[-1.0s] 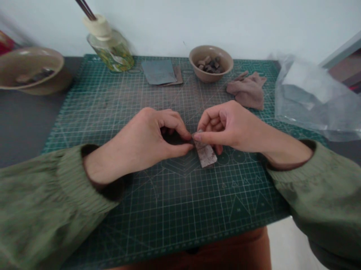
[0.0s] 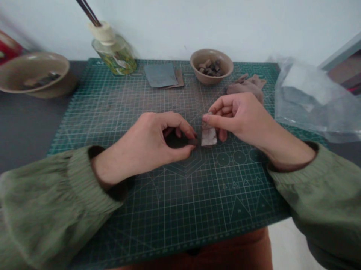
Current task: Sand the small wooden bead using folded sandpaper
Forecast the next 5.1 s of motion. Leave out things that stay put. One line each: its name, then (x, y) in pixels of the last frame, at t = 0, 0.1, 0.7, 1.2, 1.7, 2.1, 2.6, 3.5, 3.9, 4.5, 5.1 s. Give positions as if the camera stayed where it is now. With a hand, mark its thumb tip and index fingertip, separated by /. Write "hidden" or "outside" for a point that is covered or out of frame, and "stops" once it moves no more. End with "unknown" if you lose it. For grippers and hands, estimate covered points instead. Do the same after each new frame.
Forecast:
folded gray sandpaper strip: (209, 130) (210, 127) (211, 149) (206, 151) (205, 154) (204, 152) (204, 150) stops
left hand: (192, 147)/(194, 143) (193, 147)/(195, 143) (194, 149)/(197, 150) (193, 149)/(193, 147) (192, 149)/(190, 149) stops
right hand: (193, 126)/(210, 123) (194, 120)/(211, 119) (194, 145)/(206, 139) (191, 148)/(203, 142) (190, 151)/(201, 144) (191, 151)/(202, 143) (188, 148)/(202, 139) (189, 148)/(202, 139) (189, 148)/(202, 139) (191, 145)/(204, 138) (193, 152)/(200, 141)

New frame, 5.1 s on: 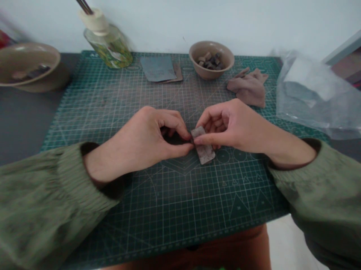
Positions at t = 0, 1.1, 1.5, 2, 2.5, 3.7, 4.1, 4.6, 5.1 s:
folded gray sandpaper strip: (202, 146) (202, 144) (203, 145) (202, 143) (202, 145) (215, 106) (211, 112) (210, 114) (209, 119)
small dark wooden bead: (192, 141) (192, 142) (192, 143) (193, 142) (192, 143) (198, 147) (203, 166) (203, 169) (198, 142)
left hand: (191, 146)/(188, 146) (190, 146)/(189, 147) (192, 146)/(188, 148) (191, 146)/(188, 149) (192, 146)/(188, 150) (196, 151)/(201, 151) (197, 166)/(213, 169) (200, 168)/(214, 169) (197, 147)/(203, 146)
right hand: (191, 149)/(199, 137) (188, 143)/(198, 137) (189, 142)/(199, 139) (189, 145)/(199, 138) (189, 143)/(199, 137) (201, 95)/(214, 103) (196, 104)/(210, 108) (195, 109)/(208, 110) (195, 113)/(208, 112)

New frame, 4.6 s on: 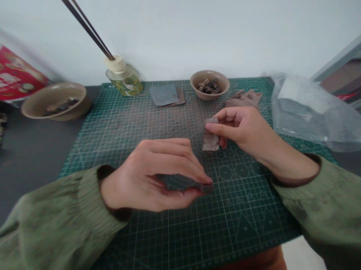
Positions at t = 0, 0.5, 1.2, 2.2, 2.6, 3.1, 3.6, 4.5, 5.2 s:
folded gray sandpaper strip: (212, 134) (210, 138) (212, 136) (207, 159) (207, 163) (205, 160) (206, 161) (208, 161) (206, 164)
small dark wooden bead: (207, 188) (201, 160) (205, 167) (196, 158) stops
left hand: (204, 187)/(216, 189) (200, 164)/(207, 163) (202, 170)/(211, 167) (195, 162)/(196, 159) stops
right hand: (197, 130)/(209, 130) (197, 134)/(210, 131) (197, 131)/(210, 131) (192, 158)/(202, 155) (191, 161)/(203, 157) (190, 158)/(201, 154) (190, 159)/(203, 157) (195, 162)/(204, 157) (193, 163)/(202, 156)

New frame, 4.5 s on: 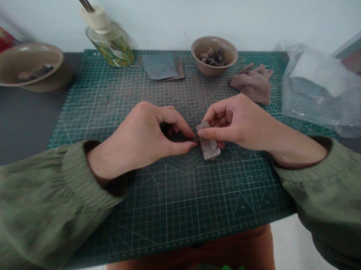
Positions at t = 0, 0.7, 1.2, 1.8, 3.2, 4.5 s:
folded gray sandpaper strip: (208, 141) (206, 144) (213, 131) (214, 143) (205, 146) (206, 147)
left hand: (193, 143)/(194, 141) (192, 142)/(193, 140) (193, 146)/(193, 143) (192, 148)/(194, 149) (193, 148)/(191, 145) (194, 148)/(191, 146)
right hand: (194, 142)/(204, 137) (191, 143)/(202, 136) (196, 134)/(209, 128) (198, 145)/(209, 140) (194, 150)/(202, 140) (196, 148)/(202, 139)

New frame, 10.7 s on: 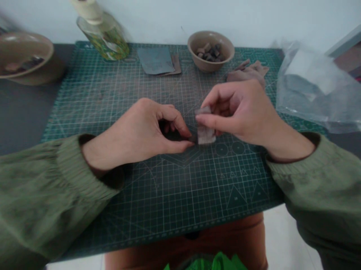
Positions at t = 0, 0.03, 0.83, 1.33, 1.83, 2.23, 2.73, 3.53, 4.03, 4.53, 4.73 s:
folded gray sandpaper strip: (205, 126) (207, 118) (206, 126) (212, 107) (211, 106) (211, 107) (206, 129) (201, 134) stops
small dark wooden bead: (193, 139) (193, 139) (196, 141) (194, 133) (192, 125) (190, 119) (189, 130) stops
left hand: (193, 144)/(188, 141) (193, 144)/(188, 141) (193, 144)/(194, 142) (179, 127)/(196, 132) (187, 125)/(182, 136) (188, 124)/(197, 120) (188, 135)/(188, 131) (190, 135)/(190, 136) stops
right hand: (194, 127)/(205, 123) (194, 120)/(207, 116) (193, 124)/(206, 119) (198, 101)/(211, 100) (196, 103)/(212, 101) (198, 100)/(211, 100) (192, 131)/(205, 122) (188, 136)/(199, 127) stops

